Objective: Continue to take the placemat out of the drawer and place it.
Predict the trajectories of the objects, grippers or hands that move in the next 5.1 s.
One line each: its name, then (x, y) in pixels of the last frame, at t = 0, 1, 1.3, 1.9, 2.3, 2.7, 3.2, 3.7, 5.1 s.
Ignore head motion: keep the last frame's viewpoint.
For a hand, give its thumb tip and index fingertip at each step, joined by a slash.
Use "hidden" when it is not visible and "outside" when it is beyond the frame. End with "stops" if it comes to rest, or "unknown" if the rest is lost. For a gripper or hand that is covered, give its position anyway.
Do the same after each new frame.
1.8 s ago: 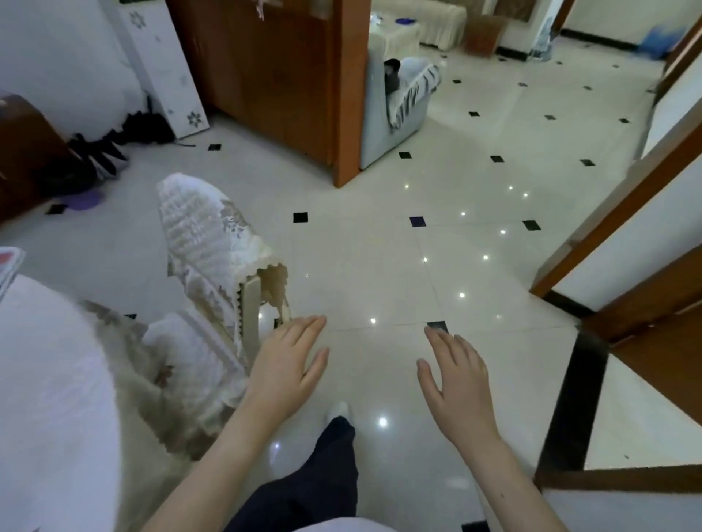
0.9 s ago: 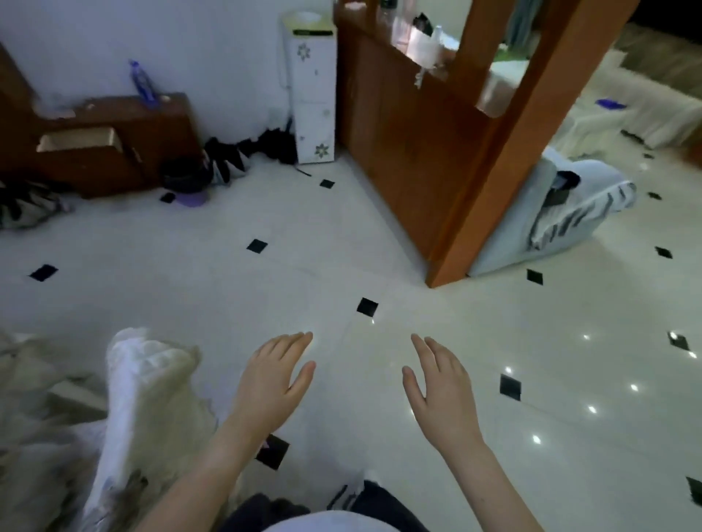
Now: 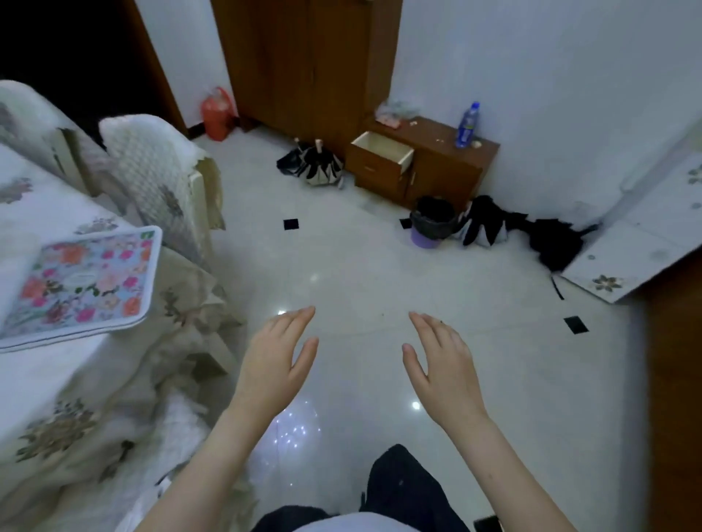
pink rose floral placemat: (83, 285) (83, 285) (83, 285) (88, 275) (87, 267) (47, 210) (145, 103) (234, 70) (44, 25)
left hand: (313, 335)/(311, 314) (131, 258)/(116, 263) (41, 271)/(4, 281) (86, 311)/(47, 331) (81, 301)/(51, 308) (27, 257)/outside (110, 133)/(91, 117) (206, 82)/(195, 73) (26, 31)/(9, 26)
right hand: (410, 347)/(415, 316) (183, 211)/(171, 204) (110, 206)/(95, 198) (100, 242)/(83, 237) (113, 234)/(88, 232) (92, 188)/(63, 173) (186, 102)/(171, 79) (265, 74)/(256, 53) (68, 26)/(48, 11)

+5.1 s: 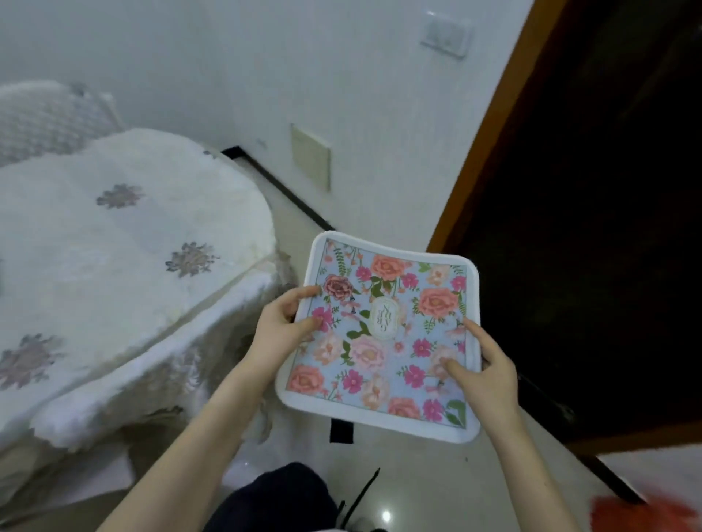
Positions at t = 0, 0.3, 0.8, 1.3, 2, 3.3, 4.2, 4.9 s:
pink rose floral placemat: (383, 333) (319, 258) (213, 199) (148, 236) (173, 268) (173, 276) stops
left hand: (320, 319)/(319, 291) (267, 247)/(261, 228) (162, 216)/(146, 202) (142, 269)/(113, 270) (188, 283)/(160, 299) (146, 311)/(121, 333) (195, 263)/(175, 278) (207, 271)/(187, 291)
right hand: (444, 365)/(461, 324) (369, 268)/(377, 236) (259, 189)/(249, 161) (169, 201)/(137, 193) (161, 239)/(135, 242) (126, 279)/(95, 287) (189, 262)/(169, 275) (179, 239)/(157, 249)

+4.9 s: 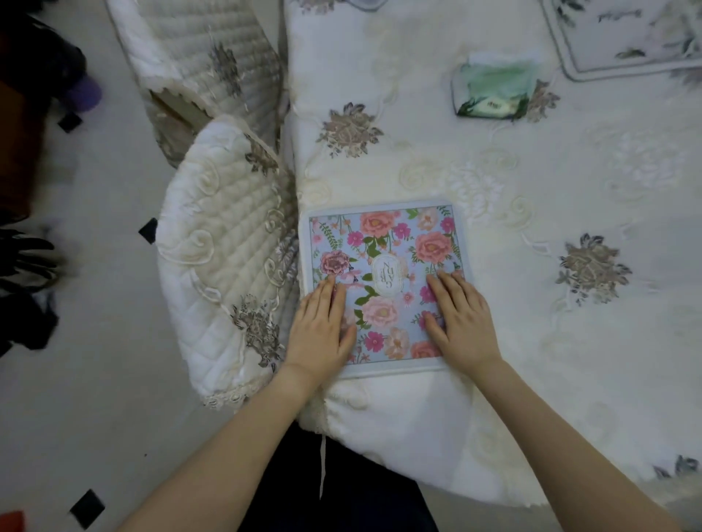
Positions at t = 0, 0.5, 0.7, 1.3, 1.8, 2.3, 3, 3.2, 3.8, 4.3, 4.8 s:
left hand: (351, 322)/(338, 286) (256, 251)/(261, 213) (32, 285)/(60, 233) outside outside outside outside outside outside outside outside
right hand: (429, 311)/(435, 279) (351, 247)/(372, 194) (160, 268)/(192, 203) outside outside outside outside outside outside outside outside

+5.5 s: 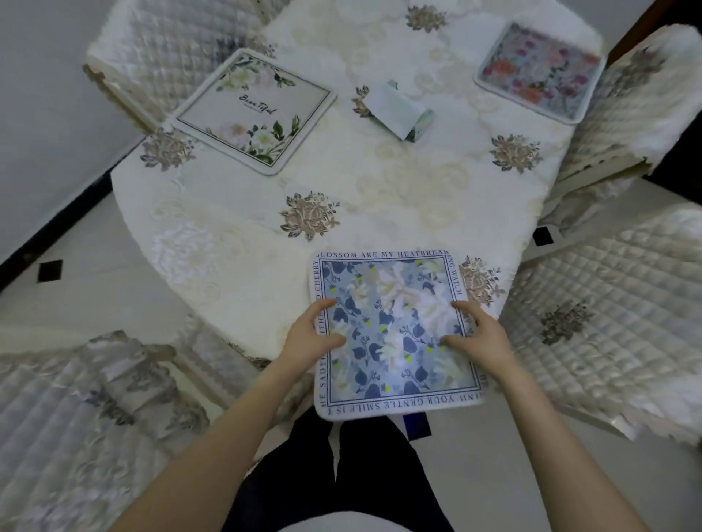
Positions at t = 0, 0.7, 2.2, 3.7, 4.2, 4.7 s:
blue floral placemat with lettered border: (393, 329) (599, 388) outside outside outside outside
left hand: (340, 340)/(336, 302) (502, 325)/(548, 282) outside outside outside outside
right hand: (442, 339)/(452, 305) (679, 501)/outside outside outside outside outside

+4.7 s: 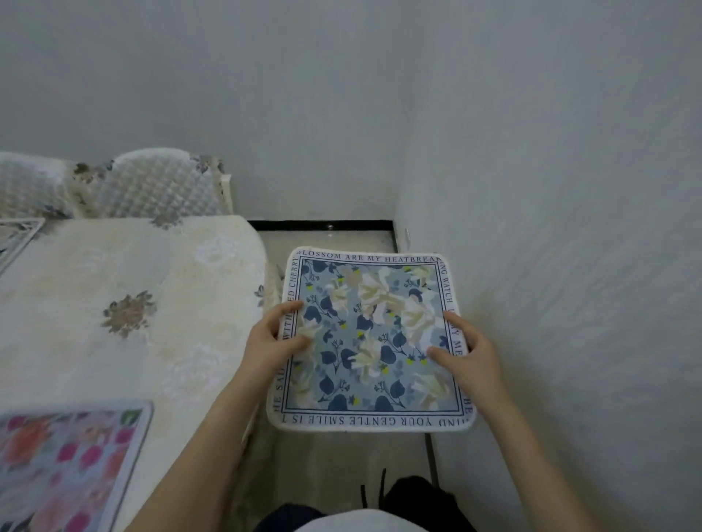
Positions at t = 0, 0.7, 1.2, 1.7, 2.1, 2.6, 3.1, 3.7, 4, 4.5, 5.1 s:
blue floral placemat with lettered border: (371, 338) (311, 196) (219, 208) (145, 232) (152, 245) stops
left hand: (308, 339)/(304, 306) (276, 213)/(261, 195) (197, 237)/(174, 223) (135, 260)/(107, 257) (145, 270)/(118, 274) (143, 264)/(121, 272) (105, 253)/(87, 262) (100, 272)/(66, 285) (96, 264)/(62, 278) (169, 251)/(150, 258) (172, 261)/(146, 266)
right hand: (429, 353)/(442, 314) (344, 187)/(339, 166) (244, 188)/(228, 175) (165, 209)/(148, 201) (169, 221)/(152, 215) (157, 229)/(141, 229) (108, 253)/(91, 255) (123, 233)/(109, 224) (122, 227)/(110, 215) (164, 249)/(149, 249) (175, 234)/(158, 229)

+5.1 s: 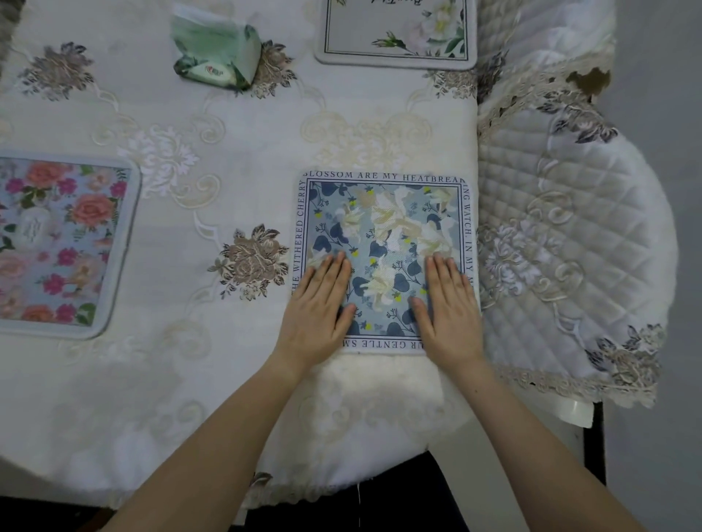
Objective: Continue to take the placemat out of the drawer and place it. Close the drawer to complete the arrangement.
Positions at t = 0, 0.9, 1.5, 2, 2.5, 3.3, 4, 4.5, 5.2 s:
left hand: (350, 302)/(342, 261) (331, 284)/(313, 243) (362, 246)/(355, 211) (329, 249)/(311, 212) (329, 250)/(312, 214) (345, 270)/(336, 237) (196, 479)/(180, 436) outside outside
right hand: (417, 293)/(433, 258) (444, 289)/(464, 253) (397, 243)/(412, 210) (429, 249)/(447, 216) (443, 255)/(457, 224) (455, 266)/(464, 226) (274, 413)/(270, 359) outside outside

